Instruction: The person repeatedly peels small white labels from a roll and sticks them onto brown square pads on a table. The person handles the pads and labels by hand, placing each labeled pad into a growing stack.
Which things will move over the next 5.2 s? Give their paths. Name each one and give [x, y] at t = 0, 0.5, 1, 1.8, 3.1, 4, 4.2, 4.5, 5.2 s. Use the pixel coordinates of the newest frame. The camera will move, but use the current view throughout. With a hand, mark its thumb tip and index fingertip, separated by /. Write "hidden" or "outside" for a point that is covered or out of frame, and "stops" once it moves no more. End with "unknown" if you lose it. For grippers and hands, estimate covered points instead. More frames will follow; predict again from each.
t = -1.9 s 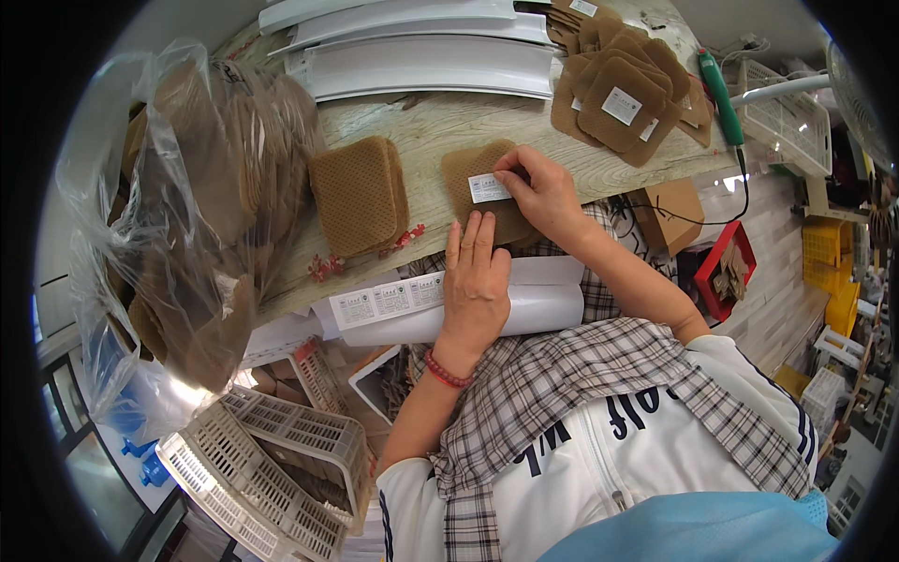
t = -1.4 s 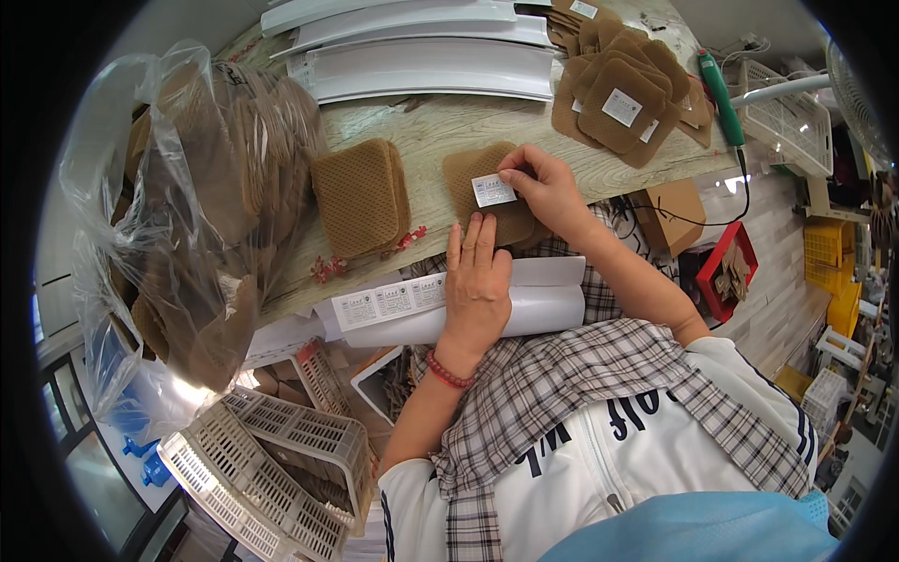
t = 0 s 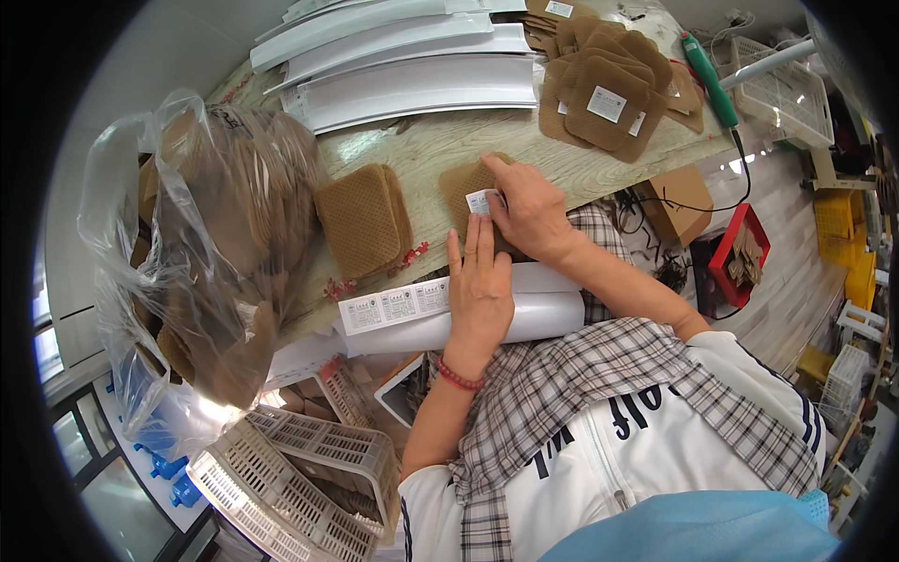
brown square pad: [483, 201] [477, 188] [463, 176] [604, 104] stops
white label backing sheet: [461, 306] [457, 296] [450, 291] [483, 275] [486, 293] [485, 296] [485, 296] [493, 305] [498, 301]
small white label: [485, 202] [473, 187] [459, 178] [607, 103] stops
small white label: hidden hidden hidden hidden [502, 260] [502, 263] [506, 269] [530, 214] [493, 199]
left hand: [498, 268]/[500, 269] [488, 250]/[488, 254] [466, 248]/[463, 251] [481, 246]/[478, 244] [476, 257]/[473, 260] [478, 260]/[473, 261] [480, 263]/[478, 267] [490, 271]/[488, 270] [499, 266]/[502, 264]
right hand: [494, 194]/[488, 170] [496, 153]/[493, 141] [473, 132]/[475, 125] [512, 237]/[510, 229] [526, 248]/[516, 241] [522, 254]/[520, 250] [528, 266]/[529, 265] [543, 195]/[539, 195] [490, 178]/[490, 175]

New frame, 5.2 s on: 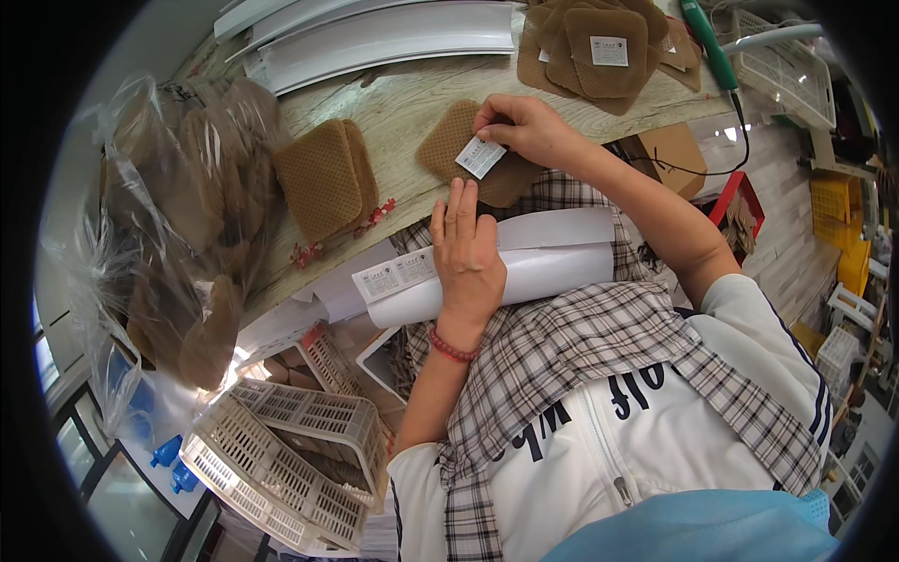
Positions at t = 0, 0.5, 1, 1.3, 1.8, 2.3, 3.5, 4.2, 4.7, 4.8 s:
white label backing sheet: [485, 267] [484, 268] [484, 267] [484, 267] [485, 268] [485, 268] [486, 270] [485, 262] [464, 251] [463, 249]
small white label: [480, 156] [481, 158] [478, 161] [476, 163] [480, 161] [479, 160] [477, 161] [474, 152] [457, 139] [452, 132]
left hand: [487, 228]/[489, 227] [486, 230]/[490, 226] [486, 231]/[490, 228] [486, 232]/[490, 229] [487, 233]/[491, 229] [487, 233]/[491, 229] [489, 231]/[492, 229] [483, 223]/[483, 224] [462, 211]/[461, 215] [460, 214]/[461, 214]
right hand: [477, 134]/[478, 130] [476, 137]/[476, 131] [479, 138]/[480, 131] [480, 139]/[478, 131] [480, 137]/[481, 130] [480, 137]/[481, 129] [480, 138]/[482, 130] [491, 104]/[480, 78] [467, 109]/[470, 97] [462, 104]/[463, 93]

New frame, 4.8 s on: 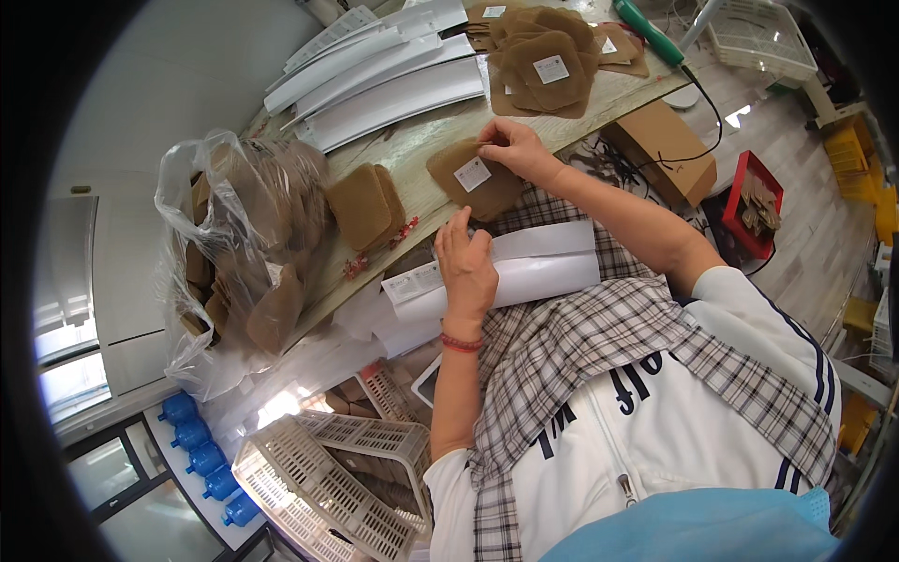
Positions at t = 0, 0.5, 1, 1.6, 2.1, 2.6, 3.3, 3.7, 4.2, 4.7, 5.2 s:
brown square pad: [475, 177] [531, 64] [520, 84] stops
white label backing sheet: [490, 273] [496, 250] [513, 264] [515, 267] stops
small white label: [472, 174] [533, 66] [521, 80] stops
right hand: [477, 150]/[476, 141] [536, 50]/[543, 27] [519, 230]/[513, 223] [523, 241]/[511, 232] [526, 245]/[511, 234] [522, 232]/[520, 231] [525, 247]/[522, 239] [523, 239]/[517, 233] [529, 242]/[520, 237] [526, 242]/[522, 234] [522, 238]/[524, 235]

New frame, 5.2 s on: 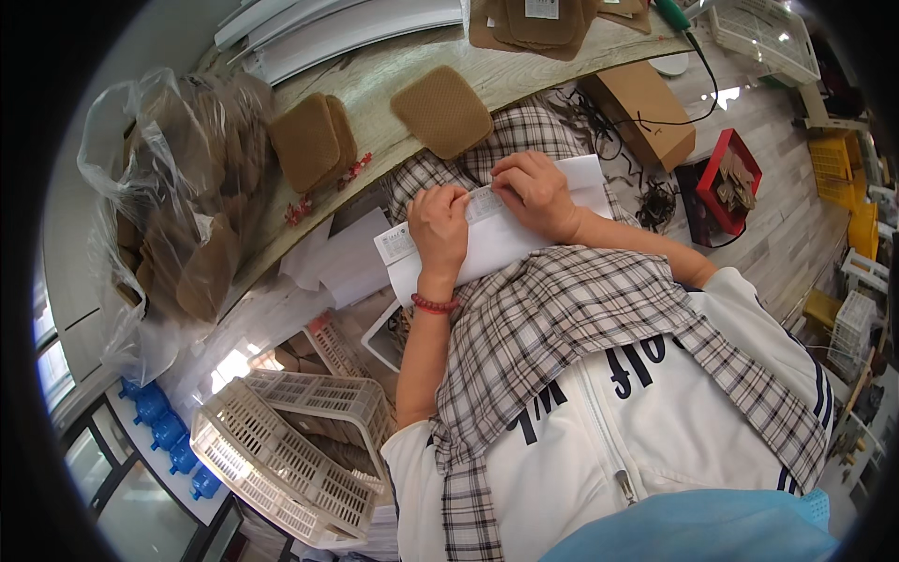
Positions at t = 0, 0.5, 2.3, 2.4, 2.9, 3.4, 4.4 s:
brown square pad: [442, 111] [442, 111] [442, 111] [442, 111] [442, 111] [468, 111] outside
white label backing sheet: [493, 228] [493, 229] [500, 234] [501, 233] [498, 234] [492, 222] [493, 186]
small white label: [485, 204] [514, 201] [470, 133] [471, 133] [464, 133] [456, 119] outside
left hand: [465, 196]/[462, 198] [456, 205]/[455, 205] [478, 196]/[481, 197] [479, 196]/[481, 197] [479, 194]/[481, 194] [471, 180]/[470, 181] [457, 160]/[455, 159]
right hand: [501, 188]/[504, 186] [527, 184]/[530, 182] [477, 110]/[480, 104] [479, 111]/[481, 104] [475, 113]/[471, 91] [467, 87]/[470, 76] outside

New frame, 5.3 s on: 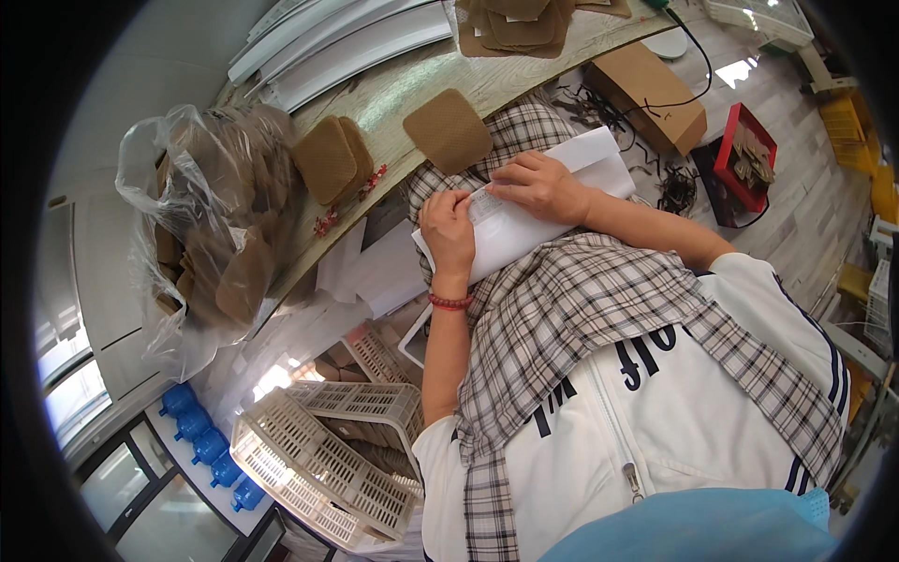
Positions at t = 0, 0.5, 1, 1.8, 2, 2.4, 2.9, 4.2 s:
small white label: [485, 207] [485, 204] [467, 137] [452, 128] [455, 128] [456, 128] [452, 128] [446, 126]
right hand: [507, 193]/[494, 189] [509, 206]/[508, 202] [471, 117]/[471, 118] [454, 109]/[456, 107] [458, 111]/[461, 108] [460, 110]/[464, 107] [456, 113]/[461, 108] [461, 104]/[450, 72]

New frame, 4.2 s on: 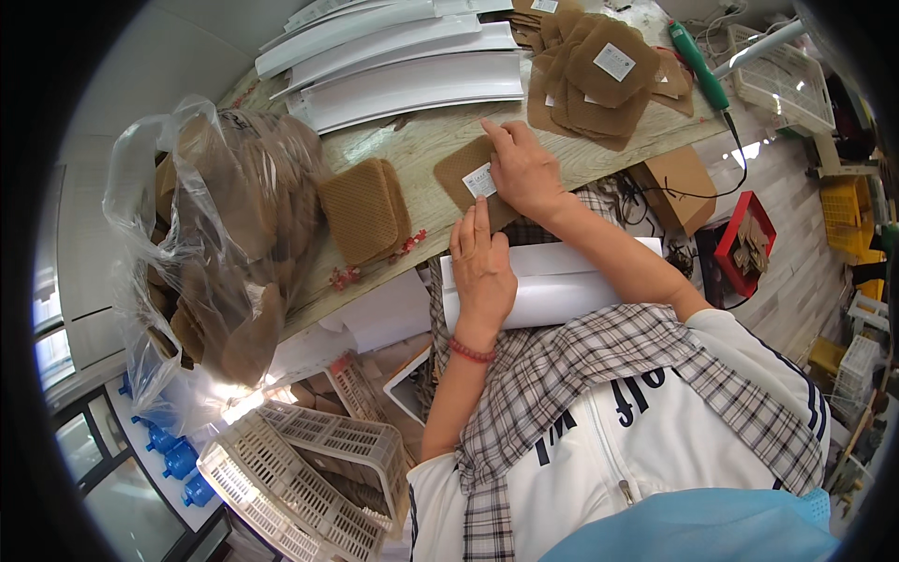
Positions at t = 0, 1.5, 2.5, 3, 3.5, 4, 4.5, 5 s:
stack of brown square pads: [364, 211] [427, 188] [469, 168] stops
white label backing sheet: [548, 281] [540, 282] [565, 275] [561, 276] [556, 270] stops
small white label: [480, 181] [550, 68] stops
small white label: hidden [493, 280] [493, 280] [501, 277] [482, 146] [466, 162] stops
left hand: [500, 245]/[498, 246] [477, 282]/[470, 272] [488, 274]/[488, 267] [475, 274]/[476, 270] [471, 245]/[472, 245] stops
right hand: [491, 155]/[488, 121] [412, 209]/[382, 144] [524, 274]/[518, 266] [526, 281]/[530, 281] [497, 130]/[496, 134] [470, 139]/[474, 140] stops

